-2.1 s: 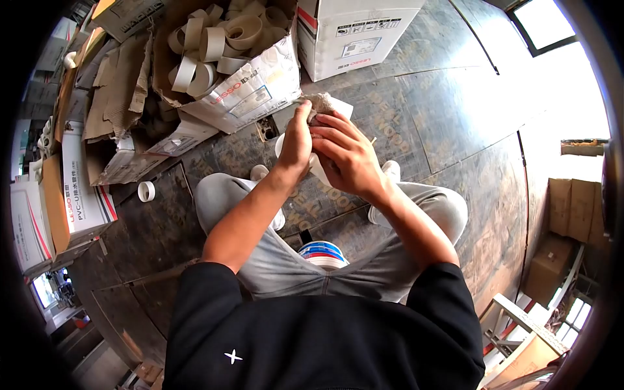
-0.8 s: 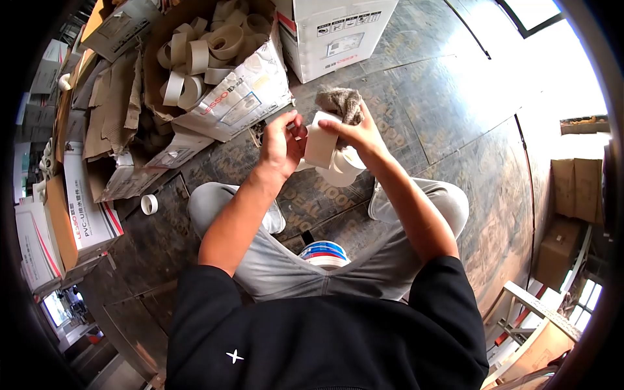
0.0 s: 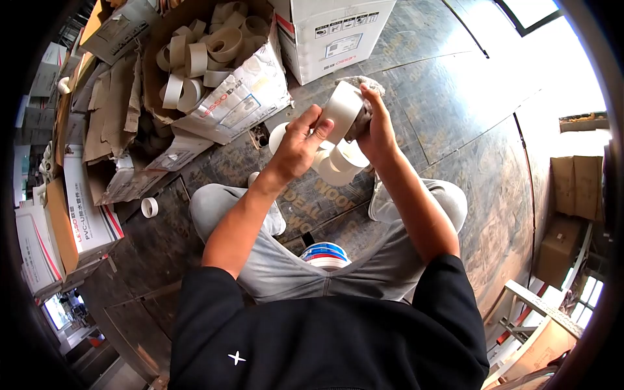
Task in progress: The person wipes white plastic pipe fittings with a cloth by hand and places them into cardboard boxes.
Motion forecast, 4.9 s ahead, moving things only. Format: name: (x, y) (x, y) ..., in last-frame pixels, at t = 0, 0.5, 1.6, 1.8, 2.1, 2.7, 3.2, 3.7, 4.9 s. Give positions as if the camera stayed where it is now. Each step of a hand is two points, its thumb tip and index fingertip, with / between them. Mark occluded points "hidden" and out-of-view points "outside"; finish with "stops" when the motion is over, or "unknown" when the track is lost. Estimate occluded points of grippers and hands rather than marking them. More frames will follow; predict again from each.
grey-brown wiping cloth: (365, 102) (346, 87) (310, 111) (327, 96) (301, 141) (307, 136) (268, 132) hidden outside
white plastic pipe fitting: (340, 113) (329, 124) (308, 137) (314, 131) (291, 114) (283, 111) (251, 110) (121, 147) outside
bunch of white pipe fittings: (330, 161) (330, 161) (330, 161) (330, 161) (330, 161) (330, 161) (330, 161) (241, 68) (127, 1)
left hand: (330, 122)/(335, 123) (313, 120)/(330, 116) (300, 114)/(315, 109) (287, 109)/(313, 110) (267, 101)/(284, 99) (264, 106)/(273, 109) (239, 156)/(217, 164) (184, 137)/(218, 101) (148, 7)/outside
right hand: (363, 88)/(349, 89) (338, 107)/(339, 93) (322, 127)/(326, 102) (324, 119)/(325, 105) (311, 158)/(315, 149) (282, 150)/(300, 107) (246, 141)/(263, 112) (145, 188)/(134, 149) (138, 15)/outside

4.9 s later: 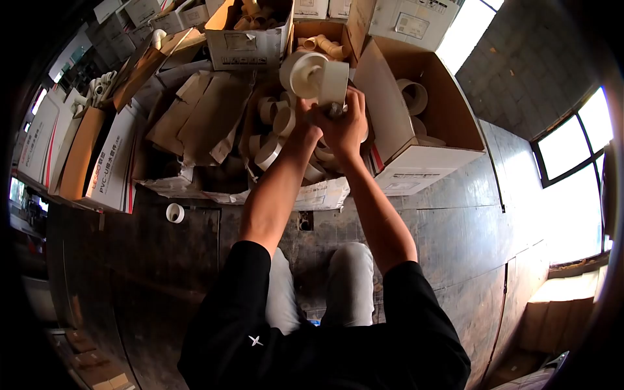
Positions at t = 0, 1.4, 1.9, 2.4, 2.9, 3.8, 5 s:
grey-brown wiping cloth: (334, 109) (206, 244) (200, 233) (210, 239) (233, 234) (290, 237) (296, 232)
white plastic reducer fitting: (175, 213) (175, 213) (175, 213) (180, 217) (222, 220) (271, 226) (280, 226)
left hand: (306, 84)/(327, 79) (182, 241)/(178, 238) (181, 231)/(176, 223) (186, 224)/(182, 217) (219, 222)/(220, 222) (246, 225)/(260, 228) (253, 225)/(272, 233)
right hand: (314, 109)/(336, 94) (198, 243)/(202, 234) (193, 233)/(198, 227) (204, 240)/(209, 234) (228, 224)/(235, 226) (285, 219)/(281, 212) (289, 222)/(288, 215)

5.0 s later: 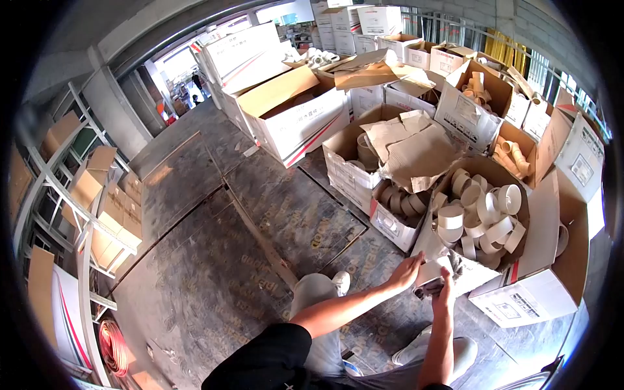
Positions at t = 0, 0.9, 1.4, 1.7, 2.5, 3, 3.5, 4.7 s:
grey-brown wiping cloth: (437, 283) (441, 285) (423, 284) (434, 280) (424, 292) (448, 282) (433, 293) (417, 274)
white plastic reducer fitting: (431, 270) (436, 279) (419, 277) (422, 277) (423, 272) (433, 277) (423, 262) (418, 260)
left hand: (422, 252)/(422, 270) (435, 274)/(435, 272) (424, 258)/(423, 264) (423, 263)/(418, 261) (415, 252)/(415, 261) (429, 264)/(432, 266) (408, 242)/(423, 248) (403, 250)/(421, 256)
right hand: (442, 271)/(439, 267) (449, 278)/(437, 271) (402, 301)/(428, 271) (417, 294)/(426, 270) (431, 284)/(425, 275) (425, 290)/(440, 271) (454, 279)/(441, 282) (417, 298)/(428, 270)

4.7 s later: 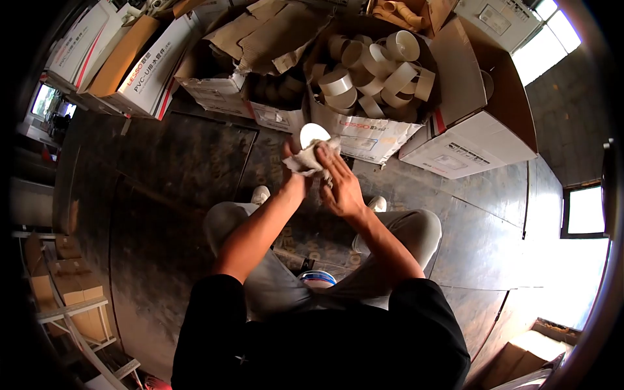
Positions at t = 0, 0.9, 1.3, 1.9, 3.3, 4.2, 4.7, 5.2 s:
grey-brown wiping cloth: (312, 159) (355, 163) (342, 156) (357, 181) (351, 159) (354, 194) (350, 194) (363, 162)
white plastic reducer fitting: (314, 141) (338, 159) (328, 153) (347, 144) (330, 139) (348, 157) (343, 156) (334, 171)
left hand: (290, 138)/(315, 136) (330, 145)/(332, 139) (344, 171)/(332, 143) (321, 138)/(341, 136) (332, 157)/(343, 133) (350, 185)/(334, 129) (347, 172)/(339, 127) (344, 160)/(345, 151)
right hand: (327, 186)/(323, 148) (364, 146)/(351, 145) (347, 152)/(345, 134) (367, 143)/(354, 141) (339, 153)/(351, 142) (333, 171)/(332, 155) (351, 159)/(344, 152) (357, 160)/(359, 152)

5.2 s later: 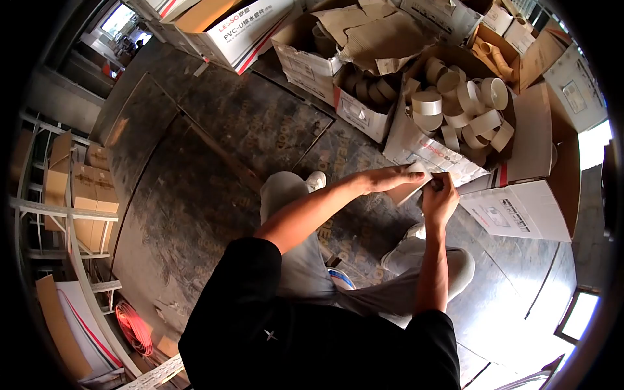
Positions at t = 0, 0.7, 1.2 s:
white plastic reducer fitting: (409, 183) (406, 153) (440, 118)
left hand: (426, 177)/(424, 169) (405, 132)/(409, 140) (452, 134)/(427, 106)
right hand: (431, 182)/(434, 175) (437, 167)/(434, 166) (449, 175)/(450, 173)

